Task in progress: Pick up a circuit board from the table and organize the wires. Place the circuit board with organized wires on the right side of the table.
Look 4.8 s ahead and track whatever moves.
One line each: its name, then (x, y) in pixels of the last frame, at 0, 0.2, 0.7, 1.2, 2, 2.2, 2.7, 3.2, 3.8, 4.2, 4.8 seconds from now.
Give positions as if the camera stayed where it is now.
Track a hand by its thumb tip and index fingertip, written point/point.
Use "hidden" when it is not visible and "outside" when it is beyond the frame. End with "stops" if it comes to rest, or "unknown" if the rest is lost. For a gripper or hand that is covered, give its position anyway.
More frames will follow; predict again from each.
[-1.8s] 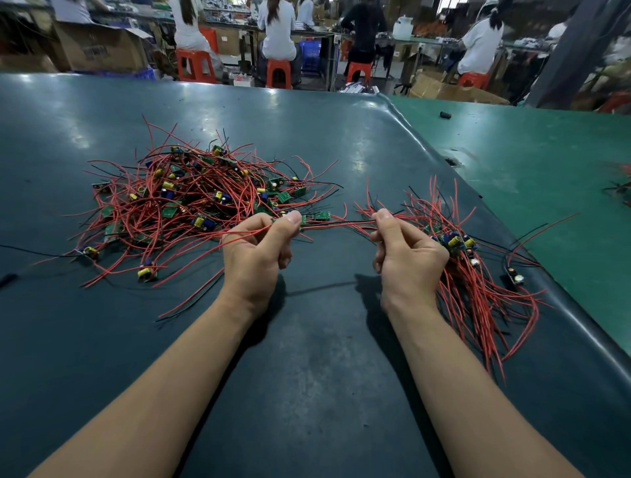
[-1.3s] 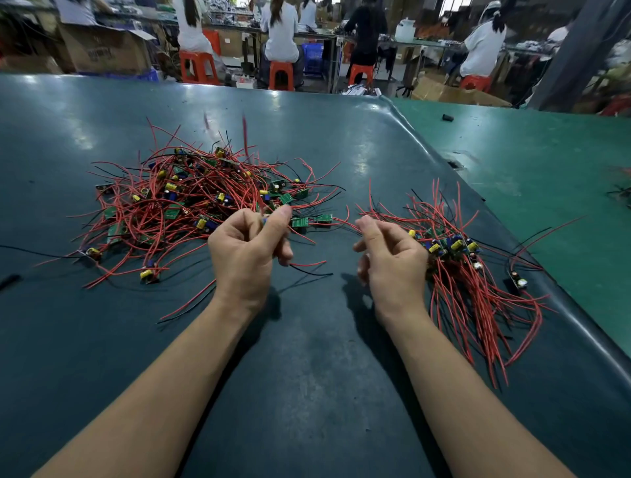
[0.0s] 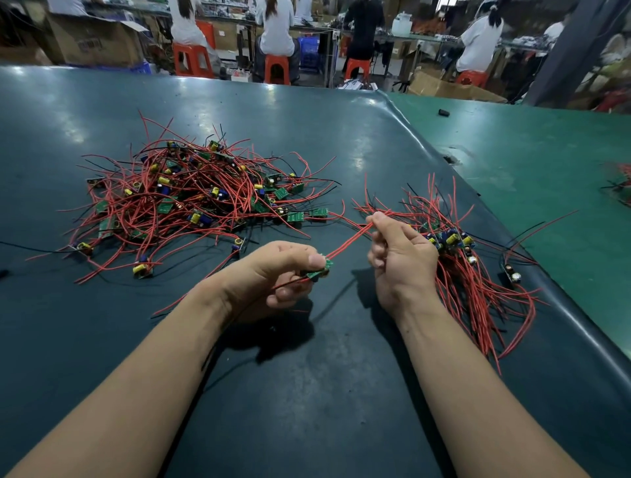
small green circuit board with red and black wires: (318, 269) (303, 264) (300, 212) (315, 217) (325, 222) (426, 212) (439, 230) stops
small green circuit board with red and black wires: (238, 246) (238, 246) (238, 246) (238, 246) (238, 246) (238, 246) (238, 246) (234, 241) (323, 229) (312, 231) (306, 248)
left hand: (328, 266)/(313, 273) (314, 259)/(301, 268) (296, 213)/(309, 215) (306, 220)/(305, 218) (308, 218)/(313, 220) (286, 210)/(295, 213) (243, 237)/(223, 228) (246, 230)/(236, 227) (316, 233)/(310, 234) (321, 237)/(316, 237) (309, 233)/(310, 228)
right hand: (370, 216)/(373, 224) (392, 213)/(389, 219) (313, 246)/(307, 239) (306, 247)/(310, 237) (338, 217)/(327, 233) (432, 205)/(415, 226) (298, 256)/(297, 269) (321, 238)/(316, 255) (333, 224)/(338, 226) (323, 232)/(325, 229) (321, 229)/(311, 233)

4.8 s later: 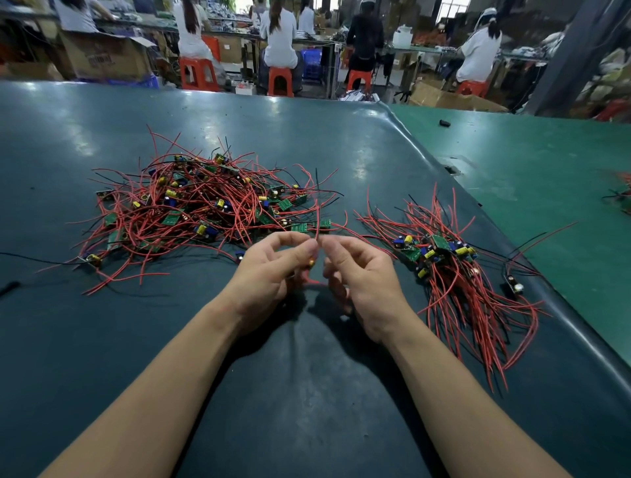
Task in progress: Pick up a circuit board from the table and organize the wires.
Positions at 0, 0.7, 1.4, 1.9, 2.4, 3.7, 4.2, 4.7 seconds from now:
small green circuit board with red and black wires: (310, 262) (311, 280) (290, 290) (303, 281) (291, 294) (319, 240) (320, 246) (323, 253)
left hand: (312, 245)/(314, 240) (323, 270)/(316, 280) (308, 285)/(300, 291) (312, 277)/(302, 277) (308, 292)/(300, 293) (327, 256)/(323, 231) (323, 260)/(325, 235) (336, 262)/(324, 250)
right hand: (324, 241)/(314, 245) (330, 244)/(340, 250) (376, 223)/(374, 238) (324, 246)/(320, 250) (368, 224)/(365, 239) (344, 233)/(330, 230) (337, 233)/(328, 245) (334, 238)/(323, 242)

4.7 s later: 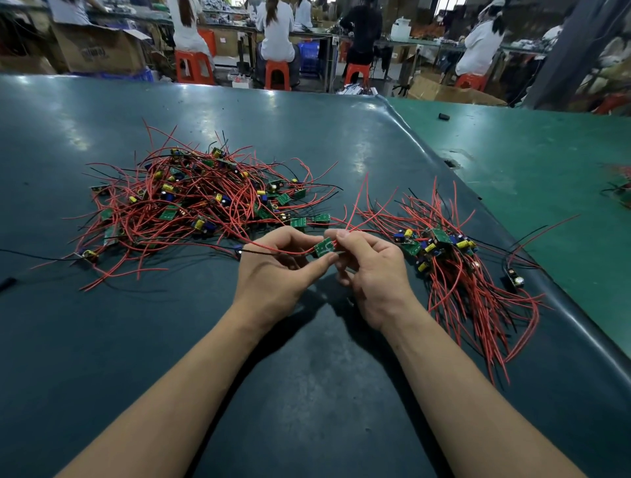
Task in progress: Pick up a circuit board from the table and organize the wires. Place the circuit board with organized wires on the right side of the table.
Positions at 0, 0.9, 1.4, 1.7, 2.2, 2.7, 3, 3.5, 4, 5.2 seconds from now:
small green circuit board with red and black wires: (323, 247) (325, 251) (304, 248) (259, 214) (301, 249) (286, 227) (323, 230) hidden hidden hidden
small green circuit board with red and black wires: (239, 252) (239, 252) (239, 252) (239, 252) (239, 252) (239, 252) (239, 252) (239, 252) (255, 253) (335, 256)
left hand: (336, 256)/(324, 245) (337, 256)/(323, 255) (317, 249)/(296, 255) (271, 212)/(257, 215) (313, 244)/(297, 254) (278, 210)/(283, 240) (298, 213)/(296, 266) (258, 227)/(250, 224) (263, 247)/(253, 243) (333, 255)/(325, 252)
right hand: (334, 233)/(323, 237) (352, 225)/(346, 230) (379, 223)/(377, 225) (368, 223)/(358, 227) (350, 224)/(339, 225) (304, 253)/(296, 230) (314, 235)/(312, 242) (389, 221)/(378, 233) (359, 223)/(354, 233) (337, 237)/(337, 242)

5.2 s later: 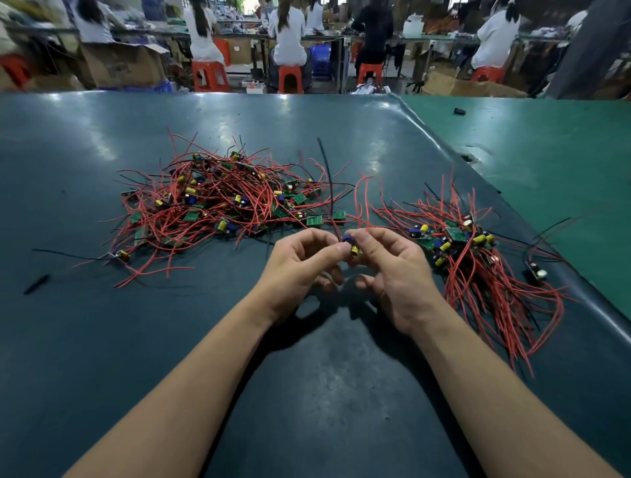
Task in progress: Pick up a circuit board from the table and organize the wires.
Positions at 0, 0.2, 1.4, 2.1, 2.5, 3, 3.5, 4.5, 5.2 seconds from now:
small green circuit board with red and black wires: (350, 245) (345, 251) (316, 224) (344, 255) (340, 268) (321, 267) (342, 250) (333, 270) (342, 254)
left hand: (348, 249)/(341, 247) (346, 250)/(348, 240) (308, 215)/(320, 216) (347, 247)/(348, 249) (347, 261)/(330, 260) (335, 257)/(317, 259) (340, 241)/(341, 247) (338, 261)/(319, 265) (340, 253)/(358, 248)
right hand: (352, 232)/(352, 237) (343, 237)/(343, 238) (346, 238)/(359, 199) (353, 229)/(348, 238) (384, 217)/(374, 228) (411, 213)/(392, 220) (348, 229)/(340, 241) (382, 213)/(373, 222) (394, 210)/(376, 214)

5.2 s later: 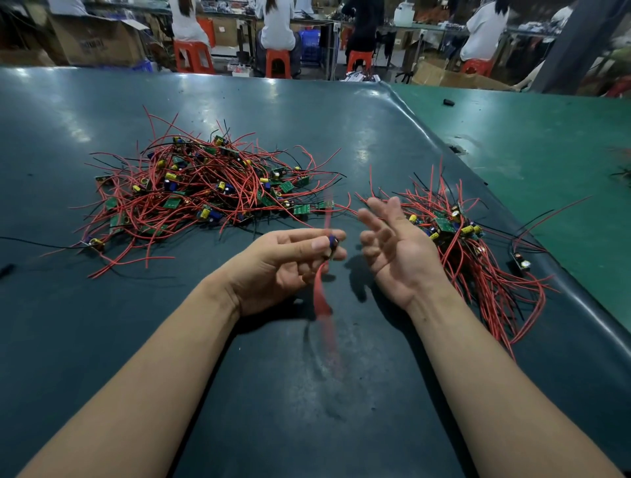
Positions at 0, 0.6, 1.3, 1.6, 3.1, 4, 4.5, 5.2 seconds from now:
small green circuit board with red and black wires: (330, 244) (326, 238) (328, 233) (332, 234) (326, 232) (312, 218) (316, 222) (325, 226)
left hand: (329, 243)/(347, 237) (330, 254)/(332, 228) (342, 249)/(337, 225) (345, 250)/(339, 229) (338, 249)/(338, 228) (326, 234)/(324, 212) (330, 238)/(325, 216) (325, 219)/(326, 231)
right hand: (384, 199)/(365, 204) (341, 215)/(334, 230) (343, 218)/(341, 230) (346, 216)/(343, 240) (411, 194)/(402, 204) (392, 194)/(360, 205) (398, 194)/(379, 204) (312, 239)/(311, 221)

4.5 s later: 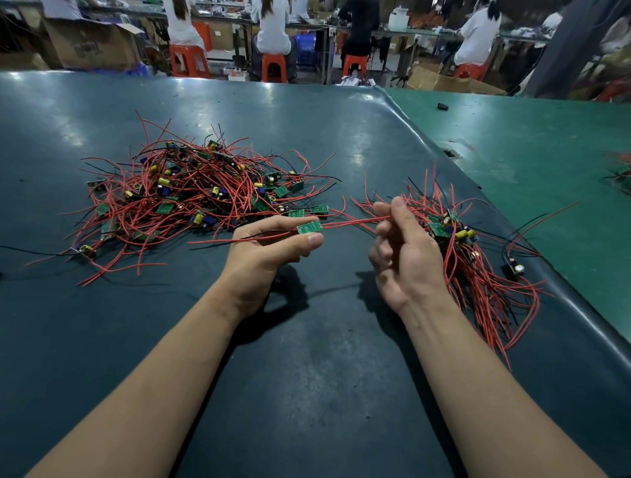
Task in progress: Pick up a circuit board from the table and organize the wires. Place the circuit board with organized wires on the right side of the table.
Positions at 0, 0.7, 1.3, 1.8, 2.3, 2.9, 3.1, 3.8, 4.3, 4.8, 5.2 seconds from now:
small green circuit board with red and black wires: (310, 228) (319, 231) (375, 210) (474, 235) stops
small green circuit board with red and black wires: (296, 214) (296, 214) (296, 214) (296, 214) (296, 214) (289, 230) (295, 229) (347, 228) (327, 251) (320, 230) (317, 229)
left hand: (324, 244)/(319, 221) (319, 224)/(320, 236) (307, 206)/(314, 253) (274, 212)/(275, 226) (248, 233)/(225, 209) (273, 201)/(266, 229) (285, 206)/(290, 228) (285, 211)/(277, 239) (288, 209)/(292, 216) (327, 235)/(327, 225) (321, 238)/(318, 221)
right hand: (392, 199)/(374, 208) (305, 245)/(305, 226) (372, 201)/(374, 221) (406, 210)/(385, 223) (390, 212)/(373, 229) (360, 218)/(352, 229) (305, 247)/(318, 219) (366, 213)/(368, 216) (330, 231)/(324, 226) (334, 225)/(334, 232) (331, 223)/(331, 235)

